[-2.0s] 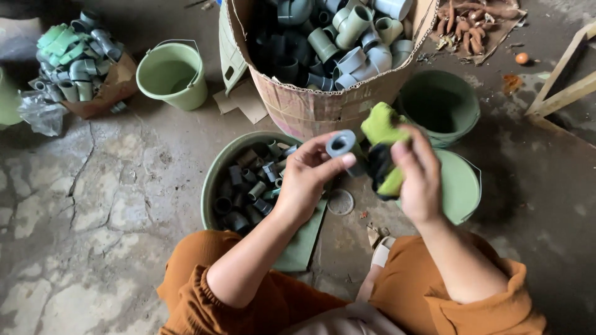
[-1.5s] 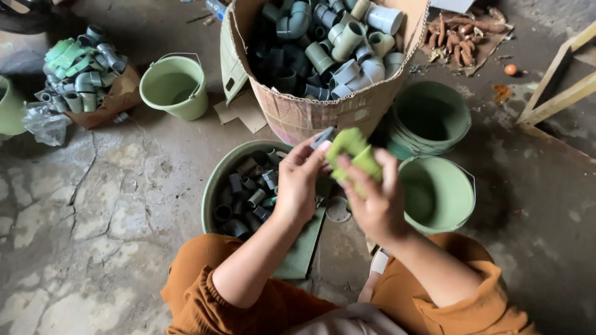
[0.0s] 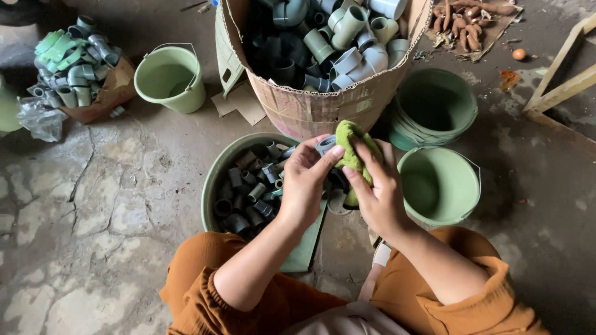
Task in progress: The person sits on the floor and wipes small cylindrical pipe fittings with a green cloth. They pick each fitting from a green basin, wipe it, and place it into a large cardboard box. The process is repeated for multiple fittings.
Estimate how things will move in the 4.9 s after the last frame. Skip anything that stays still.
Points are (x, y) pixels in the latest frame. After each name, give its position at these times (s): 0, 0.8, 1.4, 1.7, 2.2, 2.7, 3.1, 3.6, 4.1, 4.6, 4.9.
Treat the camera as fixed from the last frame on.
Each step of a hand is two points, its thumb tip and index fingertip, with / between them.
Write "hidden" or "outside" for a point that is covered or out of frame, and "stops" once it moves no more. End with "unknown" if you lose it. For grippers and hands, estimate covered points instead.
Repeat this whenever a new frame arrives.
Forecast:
green cloth with black trim: (355, 156) (353, 175) (360, 153) (343, 174) (342, 198) (333, 161) (422, 124) (422, 121) (424, 139) (412, 134) (408, 132)
blue-gray pipe fitting: (329, 147) (337, 149) (345, 149) (308, 151) (312, 154) (304, 148) (353, 101) hidden hidden hidden hidden
left hand: (342, 147)/(330, 133) (342, 161)/(327, 135) (355, 172)/(335, 135) (327, 153)/(308, 139) (287, 129)/(311, 122) (292, 130)/(333, 137) (338, 65)/(369, 93) (402, 175)/(403, 193) (308, 235)/(308, 234) (320, 224)/(320, 217) (320, 239)/(325, 232)
right hand: (349, 165)/(352, 137) (355, 158)/(352, 137) (358, 165)/(367, 135) (332, 187)/(335, 159) (335, 192)/(322, 185) (339, 177)/(325, 161) (418, 115)/(429, 95) (424, 115)/(437, 95) (422, 121)/(426, 106) (409, 124)/(415, 106) (406, 126)/(413, 107)

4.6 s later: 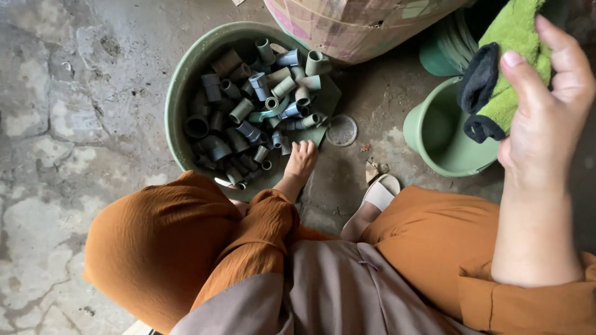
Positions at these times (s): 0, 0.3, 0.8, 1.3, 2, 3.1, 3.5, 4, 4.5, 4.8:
green cloth with black trim: (503, 74) (496, 70) (492, 71) (419, 118) (404, 120) (426, 124) (415, 123) (414, 122) (409, 119) (412, 129)
gray-green pipe fitting: hidden hidden (372, 74) (388, 91) (352, 58) (391, 73) (421, 91) (398, 85) (413, 94) (405, 101)
left hand: (312, 153)/(313, 144) (308, 168)/(315, 161) (390, 94)/(378, 59) (408, 114)/(392, 77) (359, 60)/(347, 35) (400, 107)/(384, 56) (402, 124)/(394, 69) (404, 118)/(381, 57) (394, 114)/(396, 79) (411, 131)/(382, 78)
right hand: (507, 54)/(536, 19) (499, 56)/(530, 22) (543, 46)/(504, 41) (424, 129)/(434, 85) (401, 143)/(382, 126) (418, 138)/(432, 88) (438, 108)/(433, 79) (426, 118)/(428, 76) (415, 113)/(418, 86) (424, 122)/(408, 113)

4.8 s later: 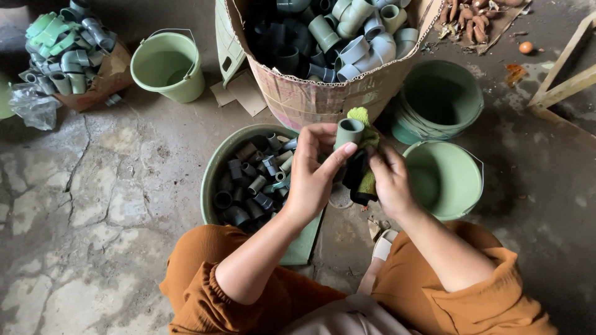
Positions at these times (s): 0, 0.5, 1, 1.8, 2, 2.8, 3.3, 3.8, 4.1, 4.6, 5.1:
green cloth with black trim: (363, 154) (363, 149) (359, 148) (350, 154) (352, 155) (345, 161) (338, 154) (364, 153) (365, 151) (410, 128) (421, 117)
gray-green pipe fitting: (348, 135) (346, 134) (339, 132) (330, 136) (331, 135) (315, 131) (309, 132) (337, 147) (338, 148) (346, 171) hidden
left hand: (354, 148)/(335, 126) (350, 147)/(342, 132) (337, 136)/(334, 125) (319, 130)/(323, 125) (345, 141)/(333, 132) (303, 123)/(316, 122) (307, 129)/(319, 138) (344, 156)/(340, 126) (338, 161)/(340, 130) (343, 150)/(348, 160) (407, 7)/(408, 29)
right hand: (368, 148)/(359, 146) (361, 151)/(360, 133) (361, 156)/(360, 128) (348, 161)/(351, 133) (347, 160)/(347, 136) (341, 158)/(337, 138) (334, 169)/(323, 152) (364, 167)/(362, 138) (364, 162)/(356, 136) (411, 114)/(414, 95) (431, 103)/(436, 83)

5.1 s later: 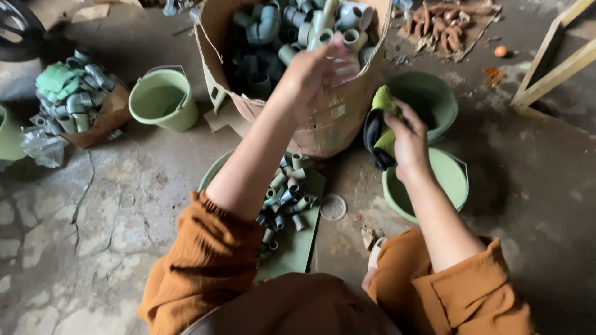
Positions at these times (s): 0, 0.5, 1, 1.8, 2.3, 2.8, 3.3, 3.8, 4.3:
green cloth with black trim: (381, 128) (376, 139) (368, 140) (339, 147) (339, 156) (333, 159) (327, 169) (321, 167) (314, 170)
gray threaded pipe fitting: (298, 221) (298, 221) (306, 205) (324, 164) (294, 159) (302, 171) (298, 165) (296, 154) (288, 158)
left hand: (339, 38)/(350, 55) (307, 275)/(304, 263) (292, 235)/(303, 224) (334, 174)/(320, 156) (312, 172)/(293, 149) (321, 181)/(312, 157) (318, 178)/(308, 153) (310, 164)/(300, 141) (299, 158)/(295, 147)
right hand: (386, 115)/(390, 97) (376, 124)/(379, 108) (366, 132)/(369, 113) (339, 149)/(336, 134) (339, 160)/(330, 146) (335, 146)/(327, 134) (331, 161)/(322, 145) (326, 174)/(323, 145) (315, 182)/(314, 159)

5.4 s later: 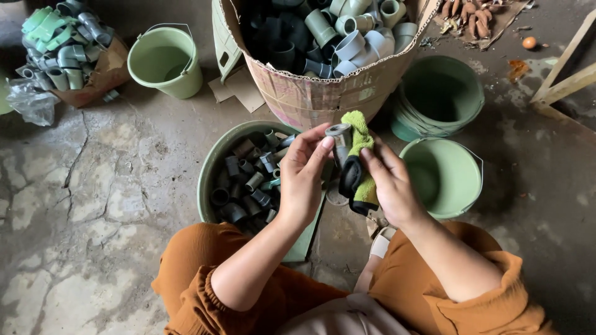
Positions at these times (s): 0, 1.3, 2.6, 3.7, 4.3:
green cloth with black trim: (357, 158) (354, 148) (433, 107) (412, 116) (408, 120)
left hand: (331, 138)/(326, 121) (341, 141)/(333, 128) (374, 18)/(395, 20) (323, 190)/(323, 181) (339, 177)/(334, 178)
right hand: (366, 147)/(352, 134) (360, 155)/(356, 131) (444, 85)/(443, 78) (415, 103)/(416, 92) (414, 104)/(411, 94)

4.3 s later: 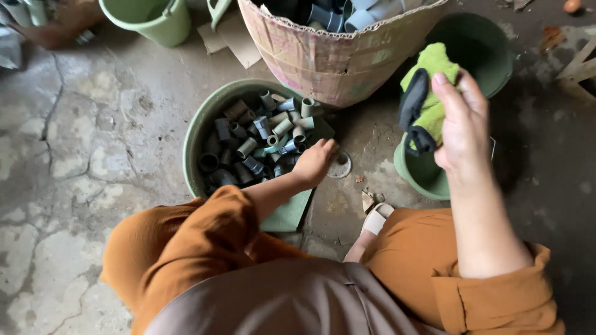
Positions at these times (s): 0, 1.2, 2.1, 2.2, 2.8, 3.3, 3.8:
green cloth with black trim: (426, 98) (337, 138) (371, 136) (370, 142) (379, 148) (356, 150) (371, 149)
gray-green pipe fitting: hidden (313, 100) (342, 134) (347, 140) (355, 127) (323, 121) (342, 123)
left hand: (337, 153)/(331, 153) (292, 96)/(295, 94) (337, 139)/(335, 131) (351, 155)/(345, 147) (351, 142)/(343, 124) (317, 114)/(325, 111) (339, 133)/(329, 107)
right hand: (437, 78)/(435, 64) (327, 159)/(342, 131) (355, 163)/(358, 134) (357, 158)/(371, 114) (359, 149)/(375, 117) (343, 168)/(342, 141) (367, 140)/(363, 116)

